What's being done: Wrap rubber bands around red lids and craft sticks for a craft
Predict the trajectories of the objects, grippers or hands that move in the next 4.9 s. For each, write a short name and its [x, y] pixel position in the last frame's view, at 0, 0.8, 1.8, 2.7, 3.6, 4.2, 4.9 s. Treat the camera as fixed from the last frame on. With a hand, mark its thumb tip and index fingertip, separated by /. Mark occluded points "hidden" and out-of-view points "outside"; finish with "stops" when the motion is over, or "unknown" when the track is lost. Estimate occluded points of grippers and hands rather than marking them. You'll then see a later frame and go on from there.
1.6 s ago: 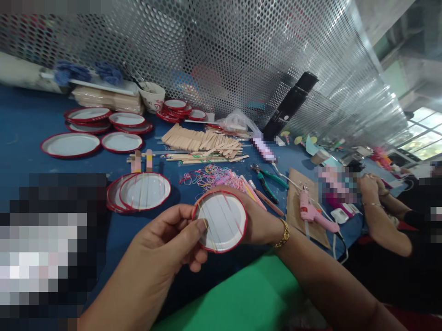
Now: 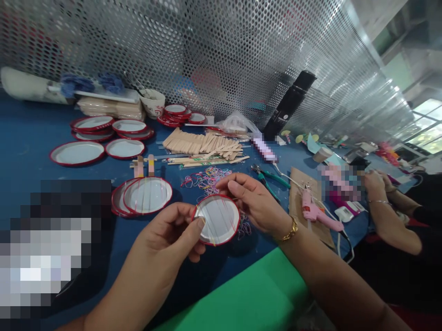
red lid with rubber bands: [217, 220] [218, 210] [217, 210] [217, 209] [212, 208] [213, 212] [228, 171]
left hand: [211, 219]/[200, 217] [220, 234]/[204, 193] [216, 231]/[205, 195] [222, 231]/[211, 194] [214, 227]/[201, 191] [217, 231]/[204, 194] [213, 224]/[208, 196]
right hand: [223, 188]/[216, 189] [226, 190]/[210, 185] [224, 185]/[209, 189] [227, 185]/[210, 189] [216, 209]/[205, 186] [221, 245]/[207, 193] [222, 187]/[231, 157]

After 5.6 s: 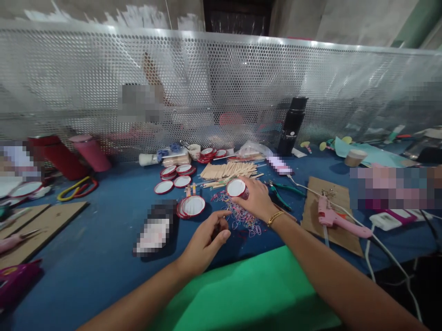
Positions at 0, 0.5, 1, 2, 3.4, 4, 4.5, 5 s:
left hand: [229, 229]/[232, 215] [231, 232]/[235, 217] [231, 236]/[237, 221] [227, 232]/[234, 220] [228, 232]/[235, 222] stops

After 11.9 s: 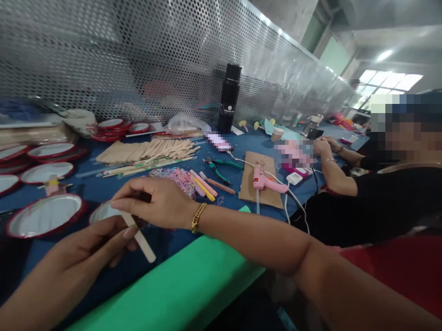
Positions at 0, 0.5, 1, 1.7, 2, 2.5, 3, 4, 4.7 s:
wooden craft stick: [138, 235] [159, 184] [163, 190] [164, 192] [165, 196] [172, 205] [173, 206] [171, 203] [170, 203]
pinkish-brown marker pen: [221, 187] [221, 187] [221, 187] [221, 187] [221, 187] [221, 187] [221, 187] [212, 175] [185, 180]
left hand: [104, 225]/[131, 240] [127, 192]/[164, 191] [169, 186]/[167, 195] [170, 188]/[168, 196] [173, 191]/[170, 199] [178, 197]/[174, 193] [183, 197]/[176, 202] [181, 195]/[176, 205] [181, 194]/[176, 199]
right hand: [110, 206]/[111, 210] [160, 153]/[156, 162] [163, 152]/[159, 160] [183, 141]/[177, 148] [185, 152]/[185, 155] [178, 165]/[174, 167] [209, 167]/[209, 168] [201, 165]/[201, 161] [174, 175]/[171, 176]

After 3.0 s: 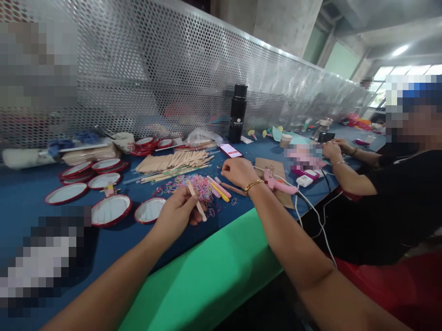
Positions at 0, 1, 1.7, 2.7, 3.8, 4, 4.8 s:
pinkish-brown marker pen: [233, 189] [227, 177] [206, 180] [206, 179] stops
right hand: [224, 171]/[224, 172] [218, 168]/[217, 166] [198, 176]/[195, 177] [196, 174]/[202, 183] stops

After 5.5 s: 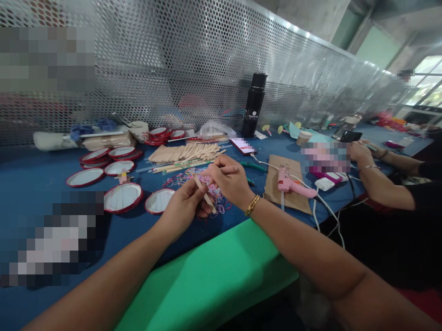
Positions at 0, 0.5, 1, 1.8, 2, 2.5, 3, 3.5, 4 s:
right hand: [210, 165]/[215, 176] [210, 165]/[215, 176] [210, 166]/[216, 177] [210, 165]/[215, 176] [209, 167]/[214, 177] [211, 164]/[216, 175] [208, 164]/[208, 169] [210, 166]/[214, 174] [209, 167]/[213, 174]

